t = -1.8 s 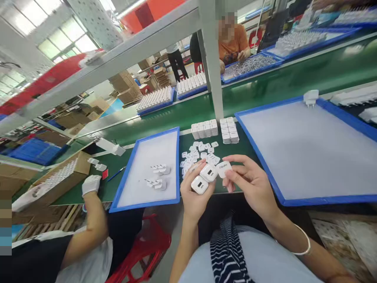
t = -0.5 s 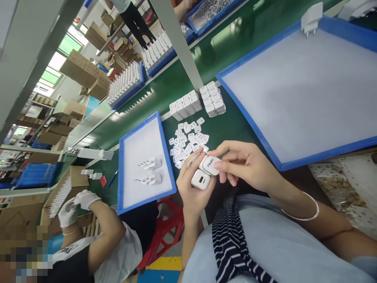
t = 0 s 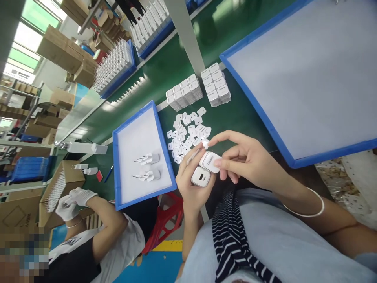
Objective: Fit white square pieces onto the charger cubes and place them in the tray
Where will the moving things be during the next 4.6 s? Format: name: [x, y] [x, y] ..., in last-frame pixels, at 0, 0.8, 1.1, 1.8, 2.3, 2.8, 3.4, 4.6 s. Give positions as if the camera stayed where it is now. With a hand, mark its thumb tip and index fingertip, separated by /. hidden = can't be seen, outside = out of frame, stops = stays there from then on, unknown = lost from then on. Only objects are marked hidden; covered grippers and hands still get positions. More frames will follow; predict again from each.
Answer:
pair of white charger cubes: [206, 170] [210, 168] [206, 168] [199, 166] [205, 174] [209, 178] [195, 176] [214, 172]
white square piece: [212, 162] [215, 160] [211, 162] [204, 162] [210, 169] [213, 174] [199, 170] [217, 162]
white square piece: hidden hidden hidden hidden [202, 159] [203, 165] [210, 154] [212, 180]
left hand: [214, 166]/[207, 150] [219, 166]/[213, 150] [218, 166]/[209, 150] [215, 172]/[206, 153] [221, 183]/[214, 157] [221, 189]/[210, 166] [208, 178]/[200, 159] [222, 172]/[216, 158]
right hand: [213, 163]/[209, 151] [216, 163]/[215, 154] [212, 165]/[211, 152] [209, 151]/[207, 154] [203, 159]/[214, 157] [213, 163]/[207, 165] [211, 155]/[214, 158] [213, 181]/[210, 175]

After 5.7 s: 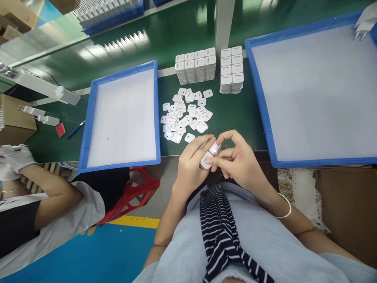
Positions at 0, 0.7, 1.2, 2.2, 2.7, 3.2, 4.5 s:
pair of white charger cubes: [210, 156] [202, 155] [200, 156] [109, 144] [119, 143] [127, 150] [127, 150]
white square piece: [207, 160] [195, 159] [193, 161] hidden hidden hidden hidden
single white charger cube: [365, 23] [365, 23] [365, 23] [365, 23] [365, 23] outside [184, 133]
left hand: [215, 155]/[218, 141] [213, 160]/[211, 141] [211, 158]/[210, 140] [136, 143]/[141, 149] [152, 137]/[139, 144] [155, 152]/[155, 139] [206, 140]/[202, 125]
right hand: [206, 158]/[219, 146] [221, 147]/[222, 132] [204, 176]/[200, 161] [252, 157]/[243, 143] [314, 105]/[301, 102] outside [221, 141]/[223, 141]

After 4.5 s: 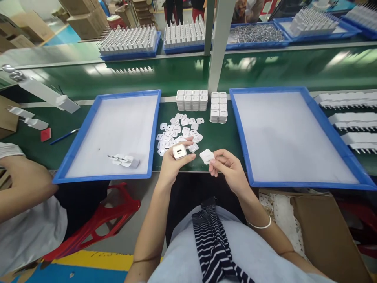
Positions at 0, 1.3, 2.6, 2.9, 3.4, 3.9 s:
single white charger cube: [179, 151] [191, 145] [203, 168] [206, 172] stops
white square piece: [207, 156] [209, 151] [213, 169] stops
left hand: [198, 158]/[195, 146] [200, 155]/[203, 141] [221, 182]/[211, 159] [220, 185]/[214, 163] [221, 185]/[215, 163] [223, 188]/[217, 166]
right hand: [210, 160]/[212, 161] [213, 152]/[211, 142] [215, 163]/[213, 163] [215, 163]/[213, 163] [217, 165]/[215, 167] [218, 165]/[228, 164]

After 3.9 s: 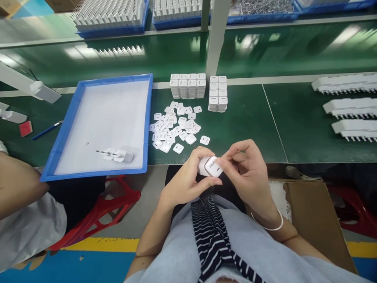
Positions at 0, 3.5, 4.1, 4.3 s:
single white charger cube: [206, 166] [121, 132] [132, 159] [133, 163]
left hand: [223, 183]/[216, 161] [127, 131]/[121, 124] [146, 153]/[142, 149] [147, 158]/[141, 155]

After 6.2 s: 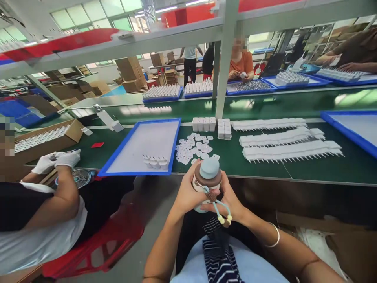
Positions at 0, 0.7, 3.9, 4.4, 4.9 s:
speckled white water bottle: [206, 189] [217, 210] [255, 243] [250, 239] [232, 222]
light blue bottle cap: [210, 167] [234, 213] hidden hidden hidden
left hand: [222, 193]/[209, 166] [224, 208]/[218, 194] [242, 248]/[256, 243] [248, 251]/[253, 241] [242, 226]/[236, 206]
right hand: [203, 211]/[209, 171] [220, 200]/[232, 200] unknown

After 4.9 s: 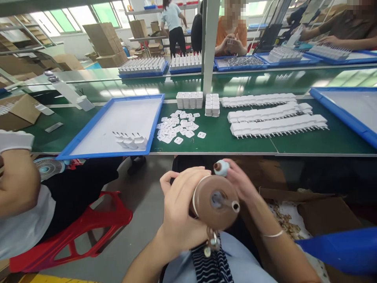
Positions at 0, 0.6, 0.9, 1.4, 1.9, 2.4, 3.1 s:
speckled white water bottle: [203, 198] [203, 176] [203, 180] [201, 180] [201, 179] [203, 183] [198, 181]
light blue bottle cap: hidden [247, 159] [237, 172] [231, 173] [242, 164] [230, 170] [221, 172]
left hand: [219, 202]/[213, 180] [214, 178]/[212, 169] [223, 179]/[220, 172] [222, 179]/[217, 170] [217, 185]/[213, 171] [222, 191]/[218, 176] [213, 179]/[209, 171]

